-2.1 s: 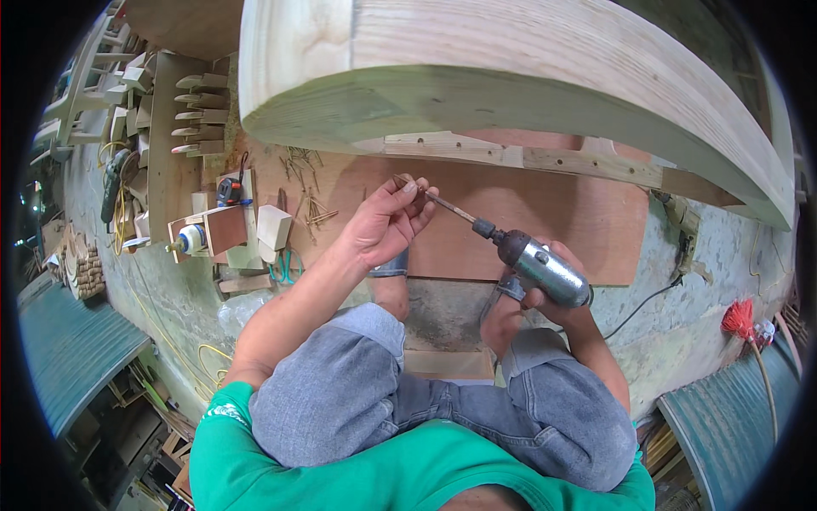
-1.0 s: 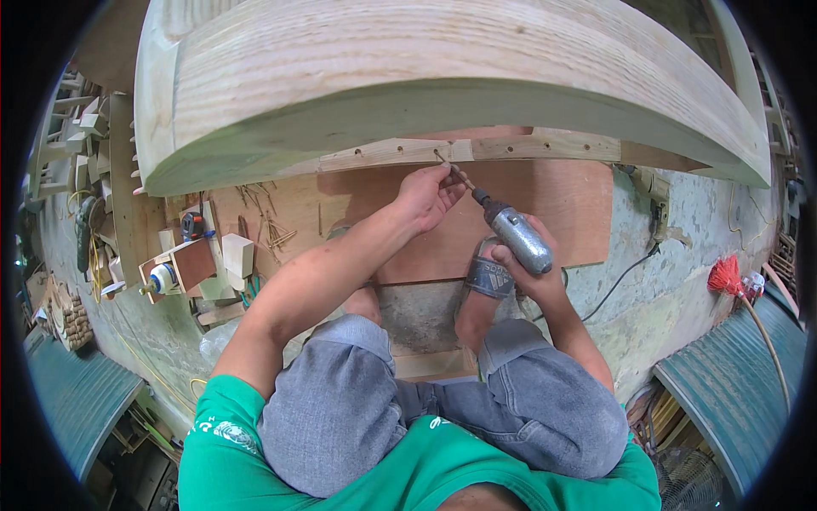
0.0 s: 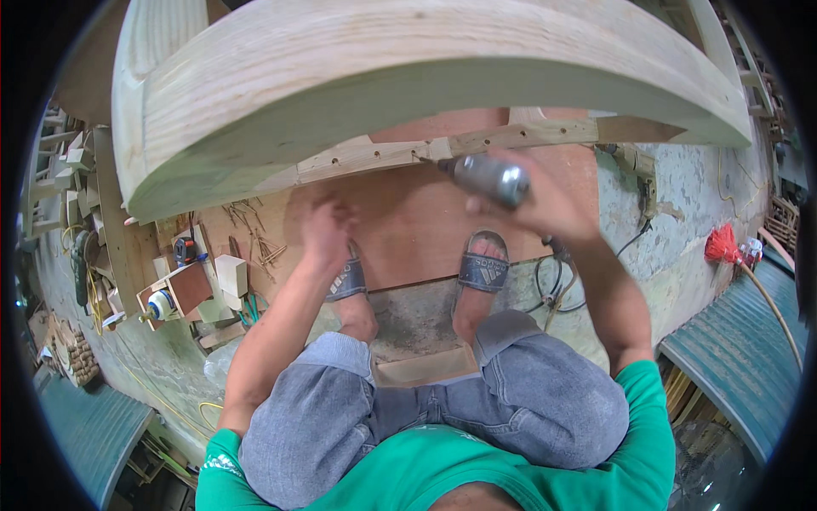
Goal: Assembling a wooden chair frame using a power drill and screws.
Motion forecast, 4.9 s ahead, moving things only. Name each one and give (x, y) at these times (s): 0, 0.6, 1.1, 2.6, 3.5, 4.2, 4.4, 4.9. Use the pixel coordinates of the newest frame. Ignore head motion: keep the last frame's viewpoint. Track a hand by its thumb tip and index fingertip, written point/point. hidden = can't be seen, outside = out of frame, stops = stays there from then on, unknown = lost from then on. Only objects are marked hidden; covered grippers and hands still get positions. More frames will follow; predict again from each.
wooden chair frame: (428, 64) (410, 68) (400, 67) (387, 59) (397, 51) (408, 44) (408, 43) (416, 42)
silver pneumatic screwdriver: (490, 178) (502, 126) (503, 127) (495, 146) (490, 142) stops
left hand: (326, 194)/(335, 187) (259, 184)/(259, 143) (261, 181)/(268, 157) (249, 182)/(265, 143) stops
right hand: (473, 212)/(479, 174) (473, 152)/(474, 141) (474, 152)/(477, 142) (473, 171)/(472, 151) (469, 169)/(471, 149) (468, 171)/(464, 147) stops

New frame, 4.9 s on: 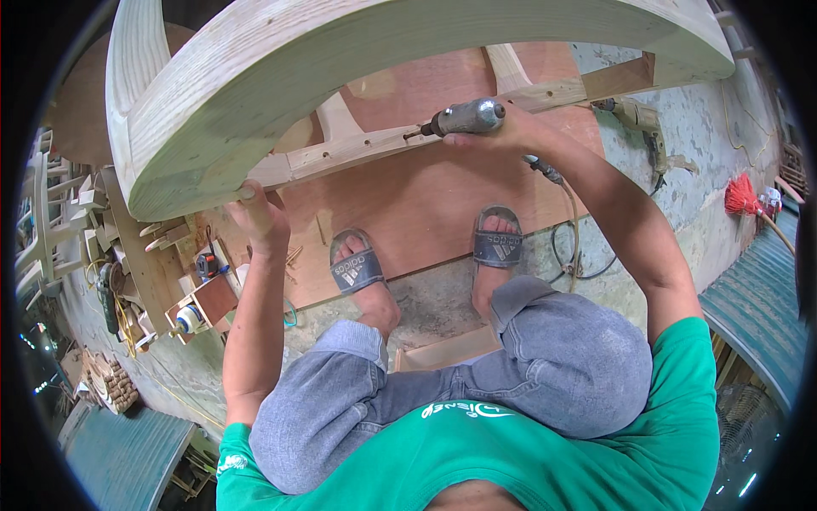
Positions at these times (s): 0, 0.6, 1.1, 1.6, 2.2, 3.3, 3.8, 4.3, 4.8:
wooden chair frame: (351, 36) (349, 36) (339, 47) (339, 47) (339, 47) (339, 47) (339, 47) (358, 40) (345, 89)
silver pneumatic screwdriver: (468, 119) (487, 114) (487, 108) (471, 111) (514, 193) (493, 210) (468, 191) (423, 93) (441, 136)
long brass screw: hidden hidden hidden hidden (361, 185) (362, 166) (335, 160) (319, 145) hidden
left hand: (243, 189)/(254, 156) (282, 158)/(261, 143) (249, 189)/(244, 180) (271, 230)/(266, 234) (357, 193)/(361, 189) (354, 174)/(364, 164) (336, 165)/(349, 160) (188, 194)/(202, 167) (175, 196)/(187, 154)
right hand: (453, 146)/(444, 125) (470, 137)/(479, 128) (472, 128)/(486, 125) (462, 130)/(476, 123) (516, 214)/(486, 186) (470, 258)/(476, 214) (447, 234)/(448, 193) (403, 133)/(401, 107) (410, 179)/(402, 140)

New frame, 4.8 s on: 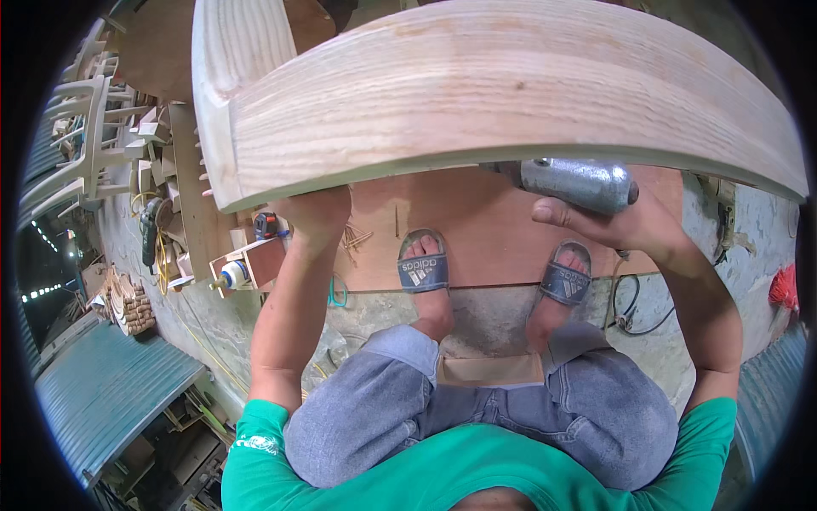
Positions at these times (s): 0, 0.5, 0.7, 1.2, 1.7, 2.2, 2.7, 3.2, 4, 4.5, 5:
wooden chair frame: (498, 102) (473, 95) (477, 82) (454, 75) (443, 66) (453, 58) (453, 54) (476, 35) (510, 21) stops
silver pneumatic screwdriver: (574, 181) (553, 171) (552, 150) (546, 143) (542, 146) (540, 147) (539, 144) (572, 128) (617, 271) stops
olive electric drill: (724, 198) (724, 198) (724, 198) (724, 198) (724, 198) (724, 198) (724, 198) (724, 198) (724, 198) (724, 198) (711, 184)
left hand: (259, 156)/(280, 113) (269, 152)/(289, 113) (265, 147)/(291, 107) (262, 137)/(282, 97) (258, 136)/(278, 94) (258, 136)/(277, 94) (260, 132)/(283, 90) (262, 132)/(283, 90) (393, 212)/(397, 206) (410, 276)/(417, 273) (407, 293)/(419, 293)
right hand: (537, 217)/(531, 170) (522, 200)/(516, 160) (525, 177)/(521, 144) (515, 179)/(509, 142) (508, 184)/(504, 143) (508, 186)/(504, 144) (507, 181)/(504, 142) (550, 161)/(538, 140) (628, 284)/(627, 273) (673, 273)/(690, 261) (711, 227)/(723, 220)

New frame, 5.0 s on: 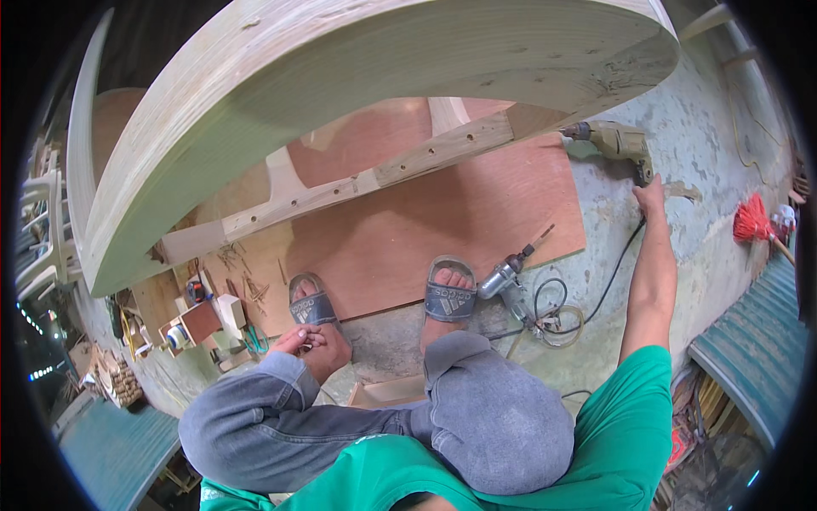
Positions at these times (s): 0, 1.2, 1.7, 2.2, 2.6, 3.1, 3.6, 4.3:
wooden chair frame: (332, 70) (358, 115) (485, 84) (589, 252) (515, 394) (542, 400) (545, 448) (526, 456)
olive electric drill: (618, 142) (614, 251) (580, 253) (545, 271) (516, 286) (532, 277) (516, 256) (519, 259)
left hand: (299, 333)/(315, 331) (199, 261)/(202, 236) (272, 304)/(219, 196) (341, 385)/(313, 308) (337, 408)/(337, 390) (339, 393)/(337, 393) (348, 415)/(363, 422) (353, 421)/(376, 433)
right hand: (635, 188)/(649, 176) (629, 329)/(649, 317) (612, 300)/(627, 278) (601, 301)/(611, 269) (602, 314)/(618, 278) (600, 328)/(616, 293) (589, 338)/(610, 304) (586, 338)/(604, 316)

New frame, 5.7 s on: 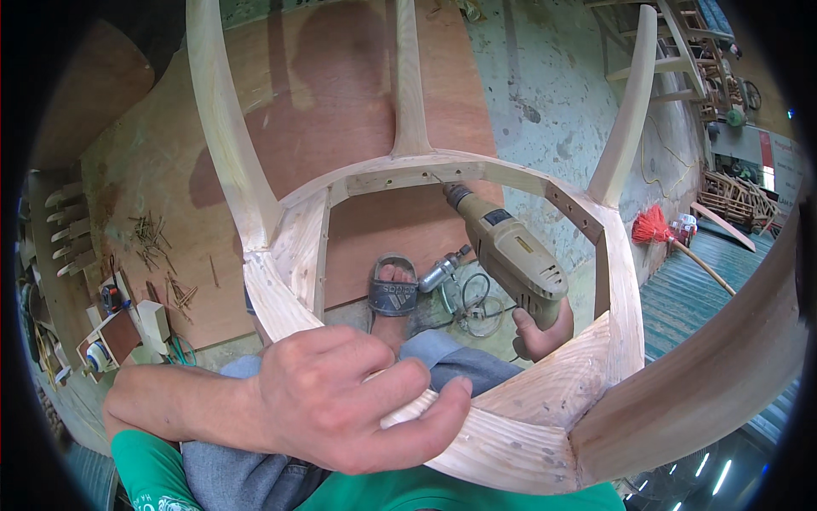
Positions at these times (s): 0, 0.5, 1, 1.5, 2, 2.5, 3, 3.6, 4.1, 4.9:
wooden chair frame: (511, 409) (514, 407) (516, 405) (506, 408) (510, 405) (518, 396) (519, 399) (528, 402) (525, 392) (536, 376)
olive electric drill: (513, 253) (516, 254) (502, 247) (503, 244) (512, 242) (511, 234) (504, 234) (506, 237) (503, 234) (541, 251)
left hand: (412, 392)/(450, 394) (409, 397)/(451, 394) (408, 402)/(454, 392) (397, 392)/(443, 375) (403, 394)/(450, 378) (406, 390)/(456, 367) (414, 392)/(461, 372) (429, 394)/(477, 375) (420, 389)/(466, 373) (436, 376)/(492, 337)
right hand: (517, 307)/(536, 289) (515, 308)/(536, 280) (501, 309)/(529, 287) (505, 308)/(525, 284) (518, 312)/(537, 302) (522, 295)/(540, 282) (508, 289)/(531, 271) (515, 295)/(533, 274) (513, 296)/(534, 285) (543, 330)/(563, 322)

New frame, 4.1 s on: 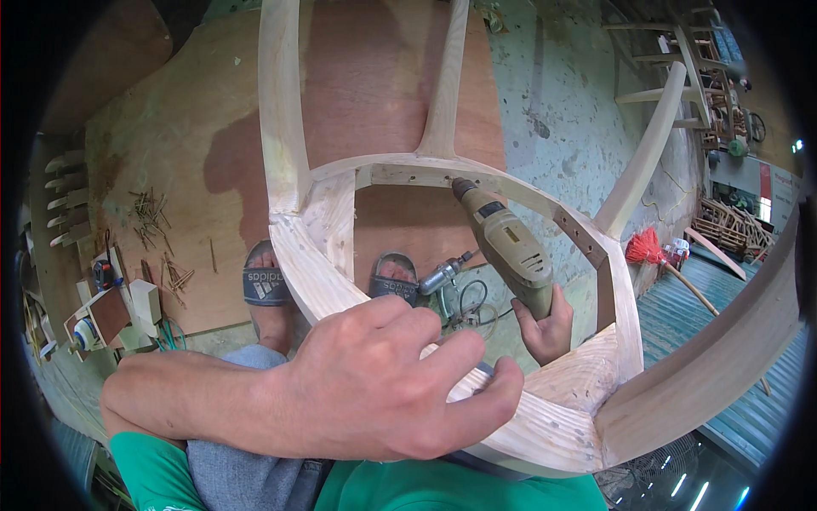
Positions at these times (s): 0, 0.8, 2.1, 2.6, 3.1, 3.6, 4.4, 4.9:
wooden chair frame: (543, 390) (556, 375) (446, 128) (426, 34) (445, 120) (561, 219) (561, 237) (560, 247)
silver pneumatic screwdriver: (439, 276) (439, 276) (439, 276) (439, 276) (457, 282) (530, 272) hidden hidden
olive electric drill: (511, 243) (544, 262) (538, 239) (548, 257) (548, 257) (548, 257) hidden hidden
left hand: (442, 388)/(490, 372) (461, 374)/(521, 338) (296, 296)/(259, 221) (271, 327)/(240, 215) (319, 287)/(289, 227) (413, 295)/(420, 203) unknown
right hand: (514, 303)/(534, 294) (538, 338)/(558, 331) (529, 264)/(519, 252) (438, 313)/(447, 300) (451, 305)/(466, 289) (497, 263)/(490, 263) (493, 234)/(485, 236) (509, 227)/(497, 221)

